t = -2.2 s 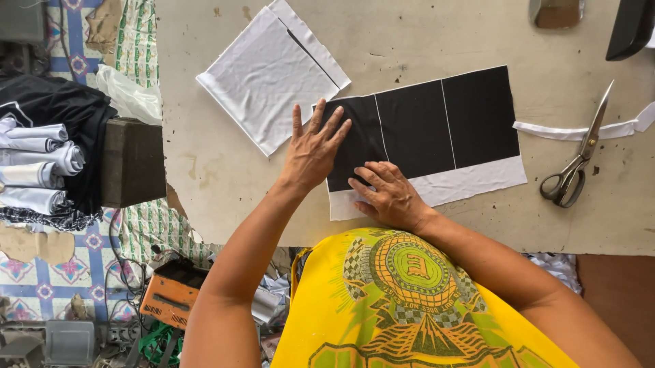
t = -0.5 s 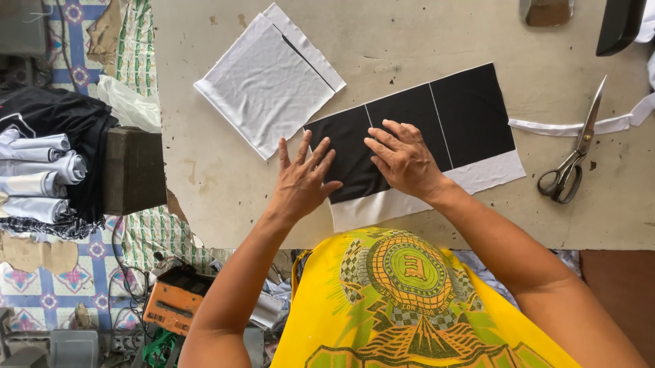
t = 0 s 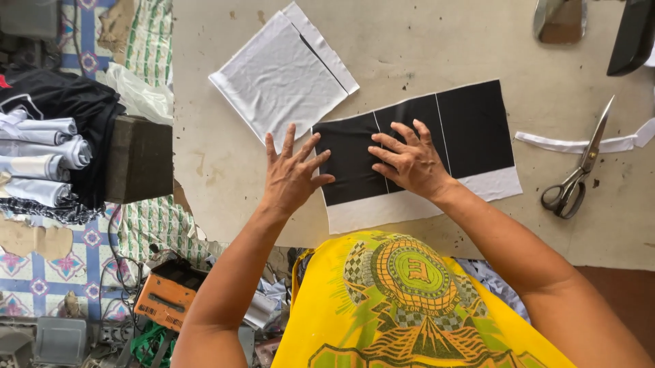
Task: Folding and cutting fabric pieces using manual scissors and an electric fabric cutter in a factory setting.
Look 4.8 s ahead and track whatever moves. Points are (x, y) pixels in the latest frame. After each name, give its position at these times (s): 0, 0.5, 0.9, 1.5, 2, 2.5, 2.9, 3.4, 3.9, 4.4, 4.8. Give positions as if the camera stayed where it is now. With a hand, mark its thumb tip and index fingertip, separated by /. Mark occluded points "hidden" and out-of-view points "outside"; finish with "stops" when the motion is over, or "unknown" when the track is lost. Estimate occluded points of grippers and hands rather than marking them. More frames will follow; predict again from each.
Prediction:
black fabric panel with one wide white band: (418, 151) (421, 153) (468, 127) (464, 119) (462, 127) (462, 127) (462, 127) (462, 127) (462, 127) (434, 143) (390, 120)
black fabric panel with white border and white back: (283, 78) (282, 77) (275, 109) (285, 104) (312, 113) (306, 119) (306, 118) (314, 117) (304, 122) (276, 110) (328, 94)
left hand: (337, 176)/(328, 152) (326, 162)/(311, 129) (324, 143)/(315, 140) (221, 170)/(201, 152) (247, 172)/(248, 151) (218, 164)/(229, 136) (218, 163)/(222, 139) (240, 202)/(220, 168) (245, 195)/(228, 170) (266, 157)/(239, 135) (392, 153)/(381, 117)
right hand: (374, 165)/(372, 150) (372, 165)/(372, 147) (364, 134)/(359, 124) (371, 130)/(377, 108) (294, 193)/(287, 171) (259, 215)/(254, 183) (251, 186)/(244, 168) (268, 183)/(250, 142) (323, 160)/(337, 133) (424, 147)/(455, 130) (421, 139)/(426, 118)

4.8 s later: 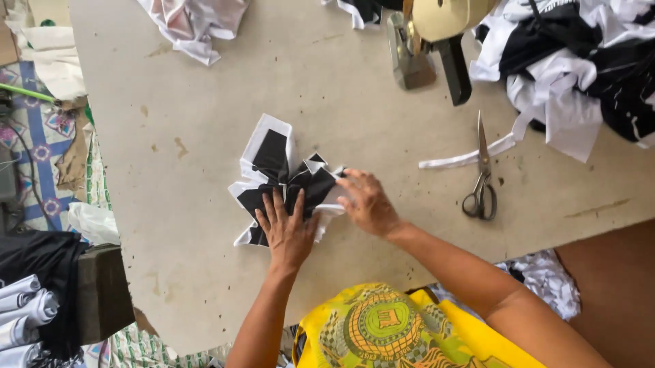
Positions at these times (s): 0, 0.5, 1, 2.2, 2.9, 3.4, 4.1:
black fabric panel with one wide white band: (312, 189) (229, 146) (213, 135) stops
black fabric panel with white border and white back: (261, 179) (189, 160) (172, 146) stops
small black fabric rectangle with white edging: hidden outside (326, 191) (327, 216) (327, 174) outside (342, 24)
left hand: (321, 218)/(300, 192) (224, 160)/(204, 148) (281, 189)/(273, 174) (302, 206)/(306, 192) (313, 173)/(308, 150) (306, 155)/(288, 137) (307, 166)/(290, 139)
right hand: (340, 199)/(337, 180) (322, 37)/(345, 17) (328, 254)/(325, 223) (341, 261)/(334, 242) (324, 228)/(323, 205) (308, 35)/(319, 14) (288, 161)/(283, 150)

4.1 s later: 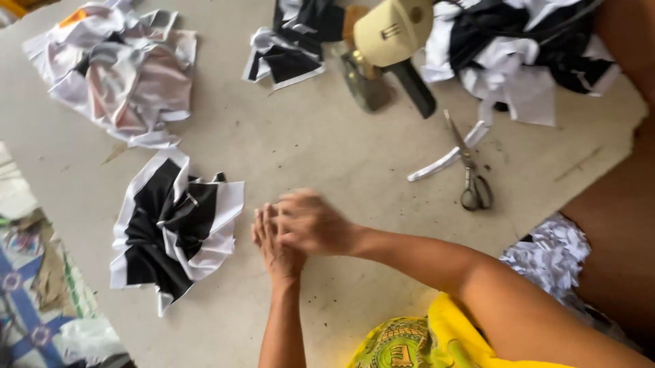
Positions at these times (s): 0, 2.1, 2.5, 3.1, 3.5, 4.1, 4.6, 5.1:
black fabric panel with one wide white band: (203, 220) (203, 218) (224, 229) (234, 254) (249, 221) stops
black fabric panel with white border and white back: (152, 230) (162, 205) (190, 211) (214, 272) (244, 296) (247, 301) (259, 296) (261, 296)
large black fabric with white stripes: (522, 41) (400, 196) (348, 240) (382, 193) stops
left hand: (302, 222)/(277, 203) (192, 268)/(141, 273) (251, 272)/(201, 250) outside outside (191, 331)/(163, 314) (148, 319)/(140, 307) (177, 349)/(157, 337)
right hand: (284, 231)/(276, 222) (441, 158)/(447, 148) (319, 285)/(310, 263) (256, 307)/(244, 292) (239, 312)/(235, 286) (255, 364)/(232, 356) (263, 336)/(245, 328) (229, 306)/(216, 290)

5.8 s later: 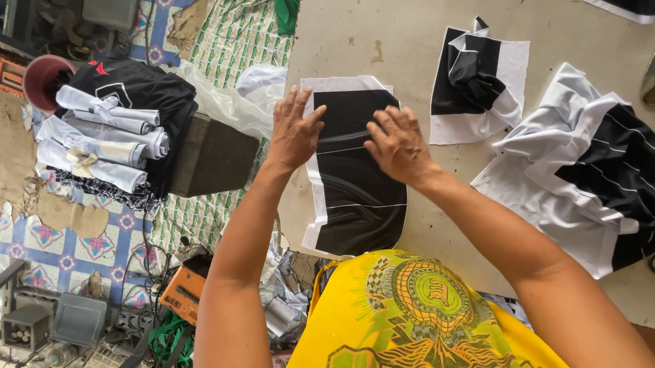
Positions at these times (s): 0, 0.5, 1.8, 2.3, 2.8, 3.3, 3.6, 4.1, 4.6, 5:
black fabric panel with one wide white band: (478, 84) (478, 84) (478, 84) (480, 84) (467, 108) (396, 171) (404, 162) (471, 236) (606, 367) hidden
black fabric panel with white border and white back: (355, 169) (357, 161) (354, 166) (362, 161) (357, 161) (333, 147) (356, 181) (442, 227) (582, 363) hidden
left hand: (322, 123)/(326, 110) (354, 97)/(359, 93) (328, 141)/(312, 114) (366, 176)/(361, 138) (367, 181)/(353, 141) (344, 167)/(334, 141) (364, 212)/(363, 164) (430, 237)/(441, 214) (539, 210)/(557, 189) (577, 221)/(573, 165)
right hand: (365, 145)/(368, 128) (337, 195)/(346, 167) (385, 138)/(394, 114) (414, 127)/(435, 107) (415, 166)/(410, 165) (369, 234)/(367, 232) (368, 211)/(362, 161) (441, 242)/(442, 206) (584, 362)/(591, 348) outside

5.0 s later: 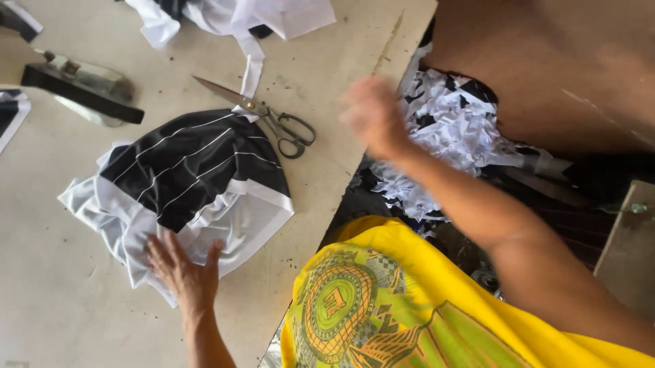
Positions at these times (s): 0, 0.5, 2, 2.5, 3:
large black fabric with white stripes: (182, 196) (171, 307) (156, 280) (110, 296) (122, 337)
left hand: (219, 242)/(163, 229) (206, 341)/(142, 344) outside outside (176, 365)/(149, 366)
right hand: (347, 106)/(344, 106) (226, 211)/(214, 187) unknown

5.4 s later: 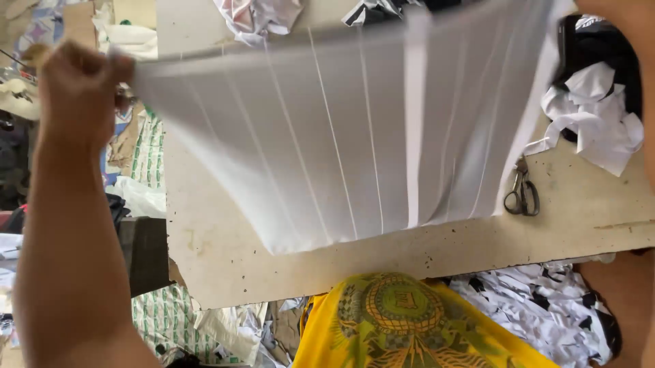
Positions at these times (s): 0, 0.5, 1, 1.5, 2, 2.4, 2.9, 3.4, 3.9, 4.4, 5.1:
large black fabric with white stripes: (363, 133) (358, 169) (352, 205) (340, 184) (335, 229) (332, 215) (332, 191) stops

